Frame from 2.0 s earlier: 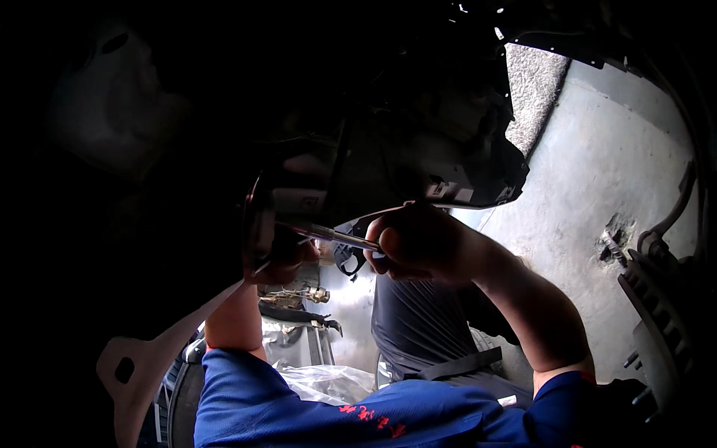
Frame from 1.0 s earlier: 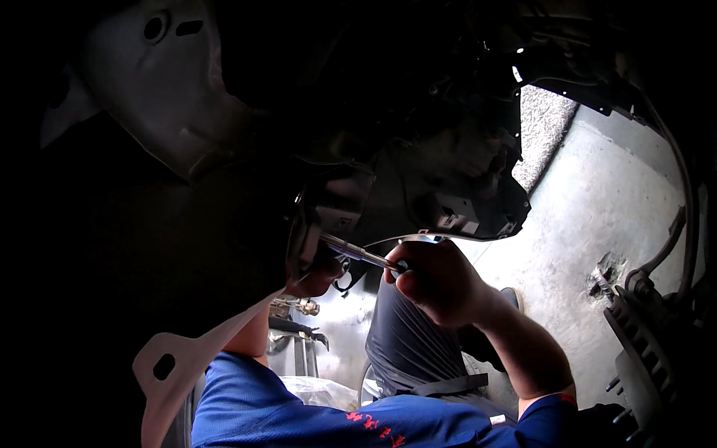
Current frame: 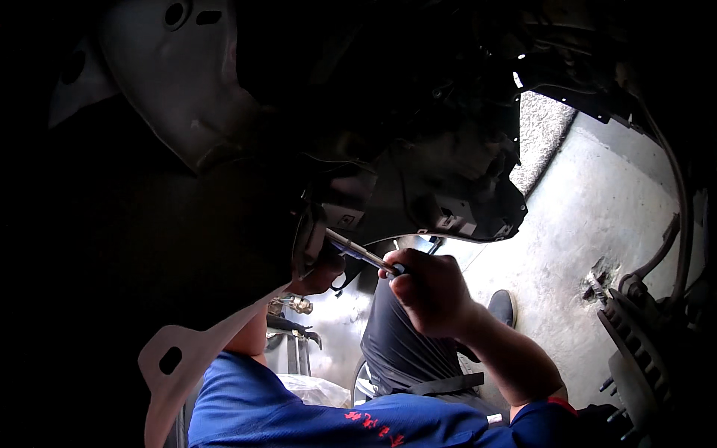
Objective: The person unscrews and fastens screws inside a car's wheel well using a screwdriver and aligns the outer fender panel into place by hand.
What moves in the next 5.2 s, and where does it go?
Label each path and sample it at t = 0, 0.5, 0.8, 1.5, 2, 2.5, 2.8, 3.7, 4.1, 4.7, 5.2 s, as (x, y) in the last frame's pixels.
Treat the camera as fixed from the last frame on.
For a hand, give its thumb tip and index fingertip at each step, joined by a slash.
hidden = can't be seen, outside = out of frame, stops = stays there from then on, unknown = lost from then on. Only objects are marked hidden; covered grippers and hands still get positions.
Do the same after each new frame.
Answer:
left hand: (330, 239)/(331, 214) (355, 242)/(351, 217) (368, 248)/(339, 215) (378, 215)/(375, 187) (365, 263)/(359, 207) (362, 235)/(361, 203) (351, 230)/(362, 215) (366, 242)/(348, 194) (372, 259)/(336, 197) (366, 262)/(349, 199) (358, 261)/(335, 197)
right hand: (389, 278)/(388, 265) (394, 275)/(403, 241) (409, 285)/(405, 248) (394, 282)/(400, 250) (395, 281)/(401, 263) (385, 279)/(392, 261) (385, 280)/(389, 267) (396, 272)/(403, 246) (390, 278)/(392, 264) (404, 270)/(386, 274) (390, 273)/(396, 252)

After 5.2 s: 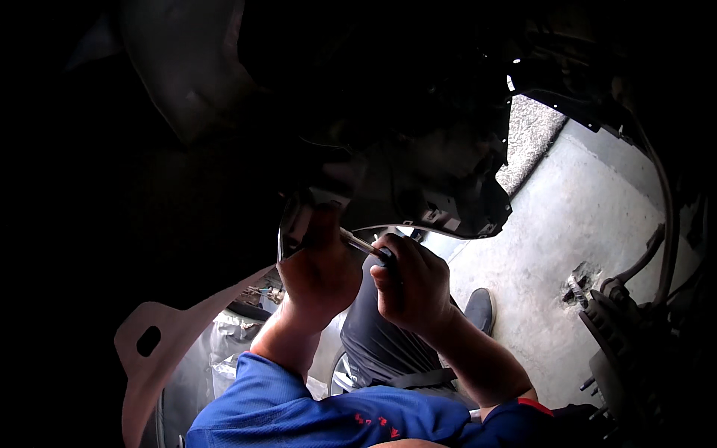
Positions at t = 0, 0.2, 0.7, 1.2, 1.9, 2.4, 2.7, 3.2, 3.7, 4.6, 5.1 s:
socket screwdriver with dark handle: (365, 246) (366, 245) (363, 243) (363, 242) (355, 243) (348, 243) (355, 242) (362, 239) stops
left hand: (340, 251)/(320, 184) (326, 264)/(306, 185) (327, 251)/(305, 181) (321, 233)/(330, 185) (294, 209)/(269, 179) (288, 206)/(258, 177) (291, 203)/(265, 173) (298, 219)/(271, 175) (302, 223)/(278, 178) (301, 244)/(276, 210) (309, 227)/(289, 187)
right hand: (371, 265)/(378, 244) (374, 267)/(375, 253) (387, 259)/(365, 262) (372, 266)/(380, 232) (364, 268)/(382, 235) (362, 271)/(377, 268) (379, 256)/(371, 274) (374, 263)/(381, 240) (376, 267)/(370, 263) (378, 257)/(376, 254) (370, 292)/(383, 273)

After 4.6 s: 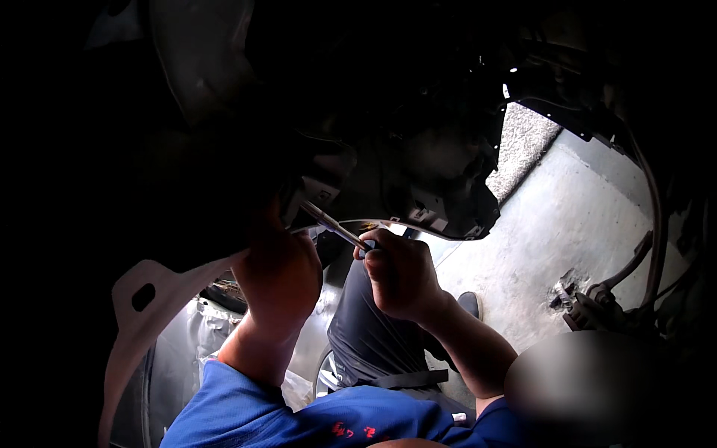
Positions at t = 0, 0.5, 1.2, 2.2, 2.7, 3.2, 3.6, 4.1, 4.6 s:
left hand: (293, 236)/(270, 202) (301, 220)/(284, 180) (290, 227)/(267, 187) (300, 216)/(279, 175) (303, 214)/(276, 176) (289, 229)/(266, 184) (300, 219)/(270, 178) (287, 229)/(268, 177) (300, 216)/(266, 181)
right hand: (365, 252)/(364, 249) (357, 286)/(371, 269) (359, 259)/(360, 251) (377, 242)/(363, 280) (363, 257)/(371, 243) (390, 233)/(365, 273) (367, 251)/(373, 232) (380, 231)/(366, 278) (364, 259)/(366, 243)

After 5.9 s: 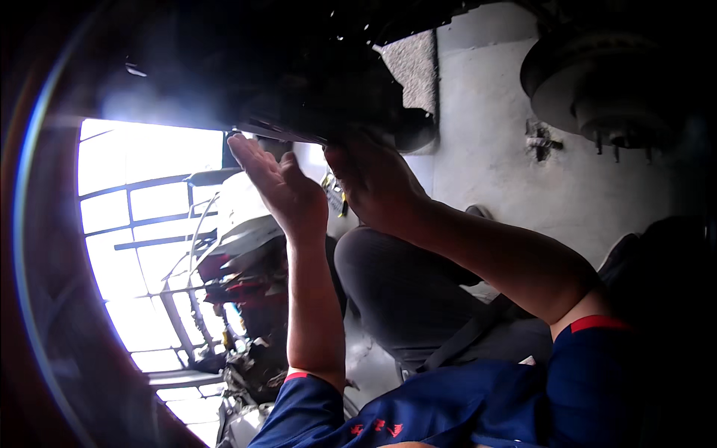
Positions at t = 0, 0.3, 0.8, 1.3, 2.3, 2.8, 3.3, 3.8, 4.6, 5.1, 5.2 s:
socket screwdriver with dark handle: (311, 139) (316, 106) hidden hidden (342, 112) (358, 110) (309, 143) (295, 169) (274, 196) (281, 196) (279, 181)
left hand: (284, 149)/(233, 134) (297, 117)/(277, 104) (306, 89)/(186, 121) (250, 63)/(168, 98) (295, 105)/(186, 117) (244, 66)/(132, 81) (236, 81)/(130, 99) (213, 126)/(127, 121) (228, 185)/(186, 166) (233, 185)/(209, 168) (232, 184)/(210, 167)
right hand: (331, 158)/(327, 146) (329, 133)/(327, 126) (344, 134)/(347, 138) (346, 127)/(353, 123) (347, 155)/(358, 137) (346, 146)/(351, 127) (311, 161)/(320, 147) (304, 194)/(299, 151) (286, 208)/(297, 179) (299, 216)/(292, 202) (291, 195)/(296, 164)

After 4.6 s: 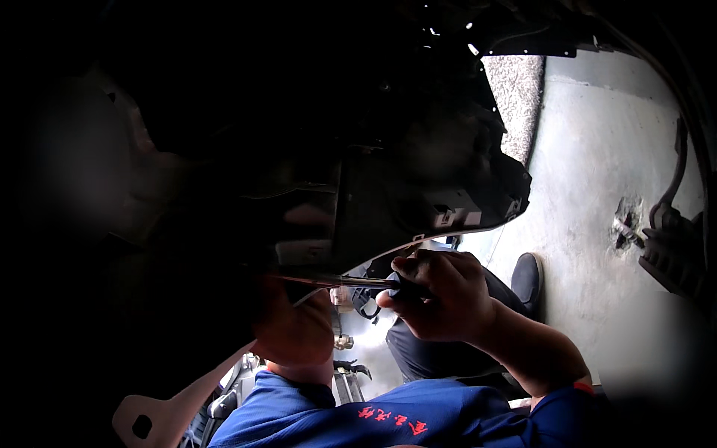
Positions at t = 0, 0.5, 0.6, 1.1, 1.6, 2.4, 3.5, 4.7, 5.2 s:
socket screwdriver with dark handle: (369, 283) (374, 275) (377, 267) (366, 286) (368, 277) (371, 274) (370, 278) stops
left hand: (313, 254)/(260, 235) (319, 251)/(289, 229) (318, 249)/(290, 225) (314, 260)/(290, 237) (310, 327)/(263, 256) (327, 296)/(290, 235) (288, 271)/(267, 234) (293, 277)/(259, 236) (298, 273)/(270, 238)
right hand: (379, 298)/(399, 272) (392, 311)/(384, 279) (388, 288)/(400, 250) (390, 296)/(392, 283) (384, 295)/(392, 264) (390, 296)/(398, 264) (381, 294)/(396, 285) (390, 303)/(397, 282) (401, 309)/(394, 295)

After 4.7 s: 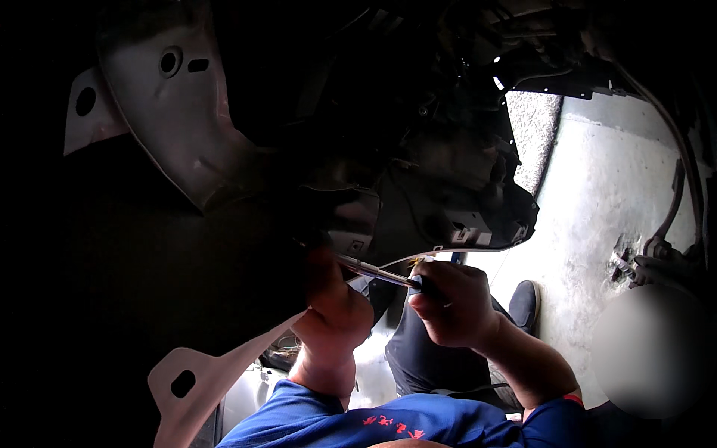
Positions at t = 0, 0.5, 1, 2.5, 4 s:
left hand: (327, 266)/(307, 222) (329, 264)/(313, 227) (328, 259)/(321, 217) (326, 266)/(325, 231) (335, 265)/(326, 221)
right hand: (408, 300)/(416, 284) (419, 305)/(411, 295) (416, 299)/(416, 292) (405, 298)/(418, 280) (419, 261)/(419, 311)

